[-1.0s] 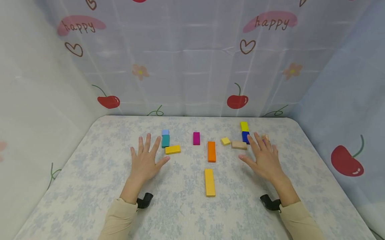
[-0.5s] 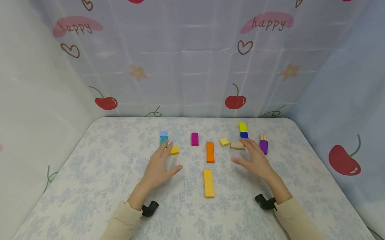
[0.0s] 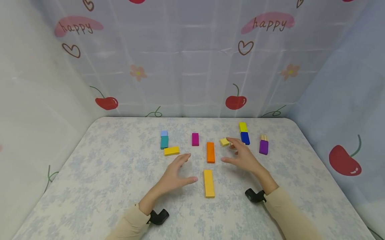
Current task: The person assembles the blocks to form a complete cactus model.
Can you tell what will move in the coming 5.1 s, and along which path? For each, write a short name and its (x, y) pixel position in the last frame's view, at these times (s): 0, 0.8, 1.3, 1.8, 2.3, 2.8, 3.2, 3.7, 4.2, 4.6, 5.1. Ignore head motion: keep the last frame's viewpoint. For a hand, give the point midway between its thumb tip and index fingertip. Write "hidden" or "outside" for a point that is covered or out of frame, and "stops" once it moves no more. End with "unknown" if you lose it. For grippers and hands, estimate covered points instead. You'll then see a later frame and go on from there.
long golden-yellow block: (209, 183) (209, 183) (209, 183) (209, 184) (210, 187) (211, 193) stops
long orange block: (211, 153) (211, 153) (211, 152) (210, 153) (211, 154) (211, 161) (211, 166) stops
left hand: (196, 166) (209, 180) (210, 183) (210, 183) (211, 187) (212, 193) stops
right hand: (225, 148) (214, 150) (213, 152) (214, 152) (214, 153) (214, 160) (214, 165) stops

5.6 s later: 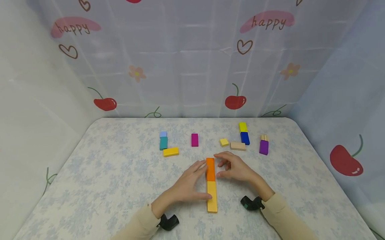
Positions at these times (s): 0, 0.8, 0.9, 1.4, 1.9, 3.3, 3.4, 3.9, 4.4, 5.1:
small pale yellow square block: (224, 142) (224, 142) (224, 142) (224, 142) (224, 142) (220, 142) (218, 143) (212, 150) (210, 154) (210, 155)
right hand: (216, 165) (221, 156) (223, 151) (228, 138) (226, 140) (223, 142) (221, 143) (215, 149) (213, 154) (213, 155)

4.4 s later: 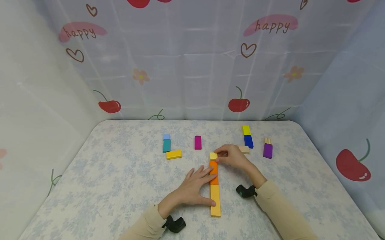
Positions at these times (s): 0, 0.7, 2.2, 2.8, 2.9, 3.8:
right hand: (216, 156) (216, 158) (244, 147) (249, 148) stops

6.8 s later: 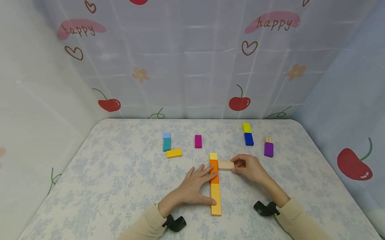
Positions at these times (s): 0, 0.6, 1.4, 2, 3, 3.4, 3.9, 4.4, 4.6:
dark blue block: (248, 139) (248, 139) (248, 139) (248, 139) (247, 139) (245, 140) (244, 140) (240, 144) (239, 147)
right hand: (233, 166) (233, 166) (236, 162) (248, 136) (249, 138) (249, 139) (248, 140) (245, 144) (243, 147)

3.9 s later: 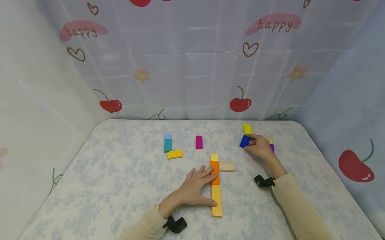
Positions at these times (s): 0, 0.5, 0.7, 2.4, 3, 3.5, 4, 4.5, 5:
dark blue block: (245, 141) (241, 146) (240, 148) (232, 156) stops
right hand: (249, 141) (246, 146) (244, 148) (236, 157) (236, 157) (241, 150) (249, 130) stops

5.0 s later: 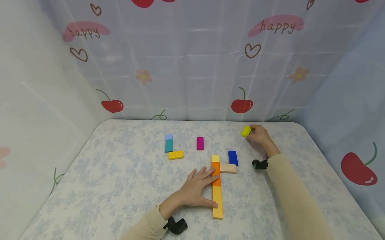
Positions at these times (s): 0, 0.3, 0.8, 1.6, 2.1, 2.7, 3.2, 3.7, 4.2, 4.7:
short lemon-yellow block: (246, 131) (246, 131) (244, 133) (234, 141) (232, 143) stops
right hand: (251, 132) (251, 132) (249, 133) (238, 140) (236, 143) (236, 144) (236, 144) (235, 144) (236, 142) (234, 154)

